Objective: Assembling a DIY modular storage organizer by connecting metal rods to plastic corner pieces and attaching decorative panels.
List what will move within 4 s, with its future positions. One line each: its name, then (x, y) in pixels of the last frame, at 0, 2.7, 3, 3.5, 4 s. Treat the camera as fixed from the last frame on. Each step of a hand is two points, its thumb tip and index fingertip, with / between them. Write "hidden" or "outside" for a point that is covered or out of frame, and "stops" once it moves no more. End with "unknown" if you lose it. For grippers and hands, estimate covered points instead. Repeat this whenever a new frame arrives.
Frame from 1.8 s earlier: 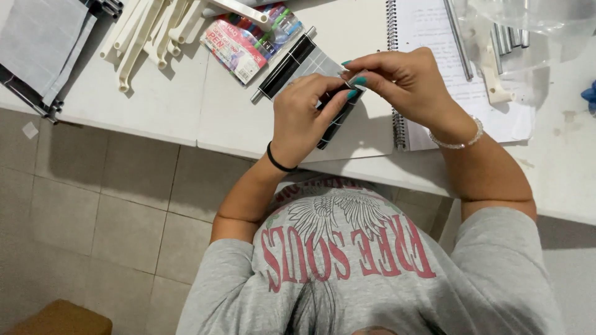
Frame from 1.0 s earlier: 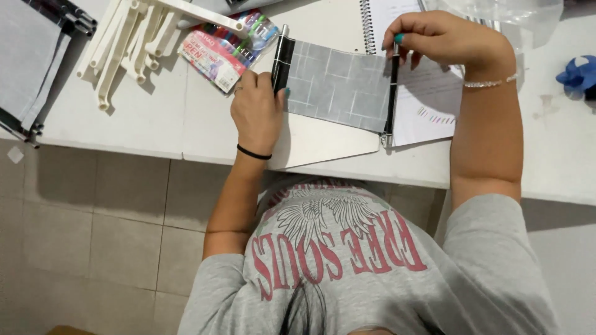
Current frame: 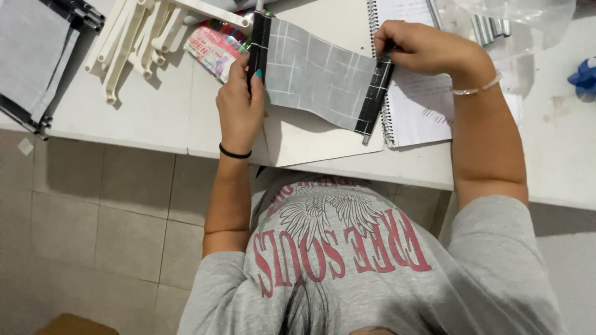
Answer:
grey and black fabric panel with two rods: (317, 78) (36, 37) stops
stack of black grid-patterned fabric panels: hidden hidden (308, 11) (322, 51) (322, 46)
bunch of silver metal rods: (342, 36) (342, 36) (342, 36) (435, 16) (367, 43)
left hand: (252, 76)/(249, 57) (113, 40)/(99, 36) (226, 58)/(217, 44) (336, 113)/(349, 94) (356, 61)/(374, 68)

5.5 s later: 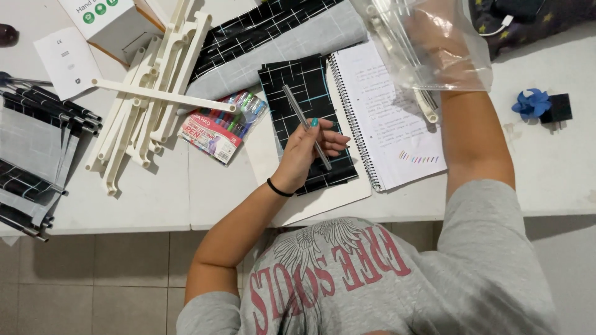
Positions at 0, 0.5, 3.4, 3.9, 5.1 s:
bunch of silver metal rods: (306, 127) (310, 119) (243, 279) outside hidden
clear plastic bag of metal rods: (428, 45) (440, 47) (362, 174) (362, 174) hidden
left hand: (317, 122)/(332, 127) (318, 118)/(334, 121) (328, 195)/(319, 149) (142, 275)/(175, 252) outside
right hand: (414, 15)/(417, 16) (372, 16)/(367, 20) (367, 152)/(375, 160) (197, 172)/(194, 191) outside

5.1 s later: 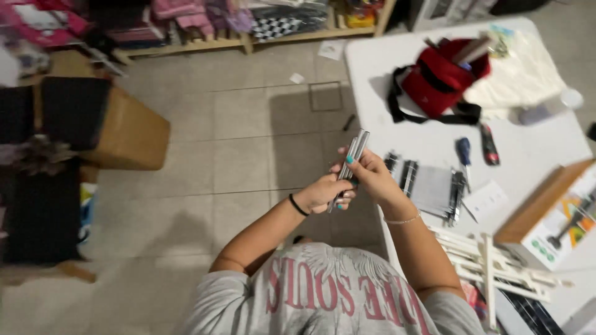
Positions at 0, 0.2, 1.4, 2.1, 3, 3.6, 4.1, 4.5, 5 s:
bunch of silver metal rods: (348, 167) (320, 135) outside outside (338, 149) outside outside outside outside
left hand: (354, 187)/(353, 187) (323, 156)/(323, 158) outside outside (323, 144)/(324, 151) (359, 304)/(354, 301) outside outside outside
right hand: (347, 158)/(340, 151) (314, 125)/(310, 121) outside outside (305, 127)/(318, 147) outside outside outside outside

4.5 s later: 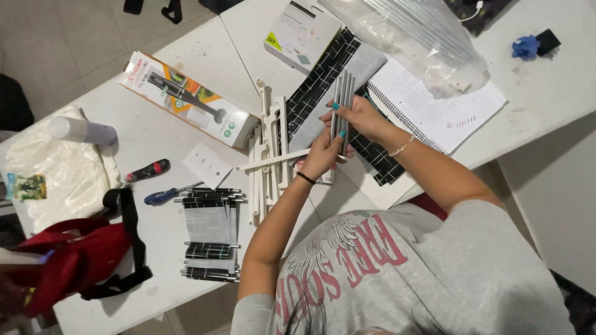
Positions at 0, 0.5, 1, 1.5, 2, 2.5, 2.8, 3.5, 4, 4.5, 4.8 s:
single black and grey grid-patterned fabric panel: hidden (380, 140) (366, 130) (388, 127) (431, 129) (432, 113) (430, 113) (426, 118) (420, 120) (426, 119) (421, 119)
bunch of silver metal rods: (341, 110) (414, 106) (399, 84) (442, 96) stops
silver metal rod: hidden hidden hidden (422, 69) (447, 82) (460, 70) (452, 72) (467, 70) (454, 64) (419, 94) (401, 104)
left hand: (341, 134)/(345, 135) (363, 134)/(359, 135) (415, 160)/(393, 140) (390, 144)/(394, 140) (403, 111)/(415, 104) (412, 95)/(423, 88) (415, 92)/(421, 89) (418, 91)/(416, 89) (409, 91)/(412, 88) (420, 89)/(422, 85) (410, 85)/(410, 82)
right hand: (333, 109)/(328, 107) (391, 88)/(398, 95) (392, 81)/(393, 70) (415, 77)/(405, 75) (461, 84)/(452, 74) (451, 70)/(451, 71) (444, 74)/(442, 75) (437, 81)/(437, 78) (470, 66)/(490, 19) (436, 97)/(419, 60) (407, 92)/(410, 67)

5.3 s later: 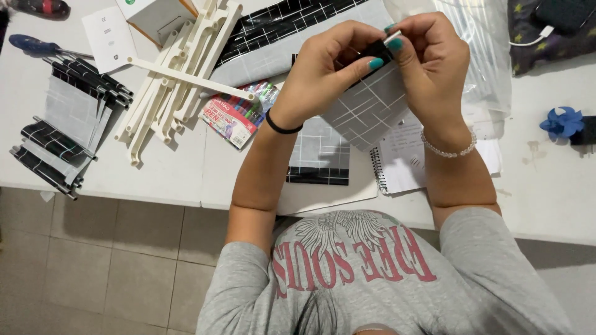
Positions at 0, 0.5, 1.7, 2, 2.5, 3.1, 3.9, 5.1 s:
single black and grey grid-patterned fabric panel: (368, 104) (324, 78) (332, 91) (327, 91) (332, 96) (332, 92) (333, 92) (363, 85)
silver metal rod: (359, 63) (250, 31) (271, 88) (274, 81) (290, 73) (290, 73) (293, 72) (316, 108)
silver metal rod: hidden hidden (402, 46) (427, 20) (441, 23) (437, 30) (439, 31) (421, 30)
left hand: (371, 62)/(384, 40) (248, 19)/(247, 6) (347, 53)/(369, 39) (369, 52)/(371, 47) (378, 65)/(374, 56) (374, 62)/(374, 61) (379, 60)/(375, 62) (376, 44)/(394, 37)
right hand: (394, 36)/(397, 31) (380, 77)/(388, 77) (402, 27)/(402, 23) outside outside (475, 6)/outside (475, 10)/outside (397, 44)/(410, 51)

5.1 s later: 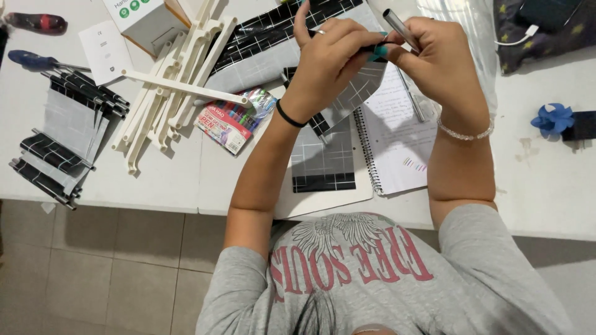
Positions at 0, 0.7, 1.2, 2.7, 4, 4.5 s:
silver metal rod: (307, 112) (316, 117) (317, 118) (333, 115) stops
silver metal rod: (406, 33) (421, 42) (429, 41) (405, 42) (403, 42) (418, 31)
left hand: (362, 48)/(379, 41) (355, 36)/(360, 41) (359, 41)/(359, 43) (362, 39)/(369, 19) (358, 39)/(373, 23) (352, 36)/(370, 26)
right hand: (384, 48)/(397, 54) (404, 43)/(411, 37) (397, 45)/(406, 40) (383, 39)/(411, 58) (379, 40)/(408, 58) (405, 43)/(415, 27)

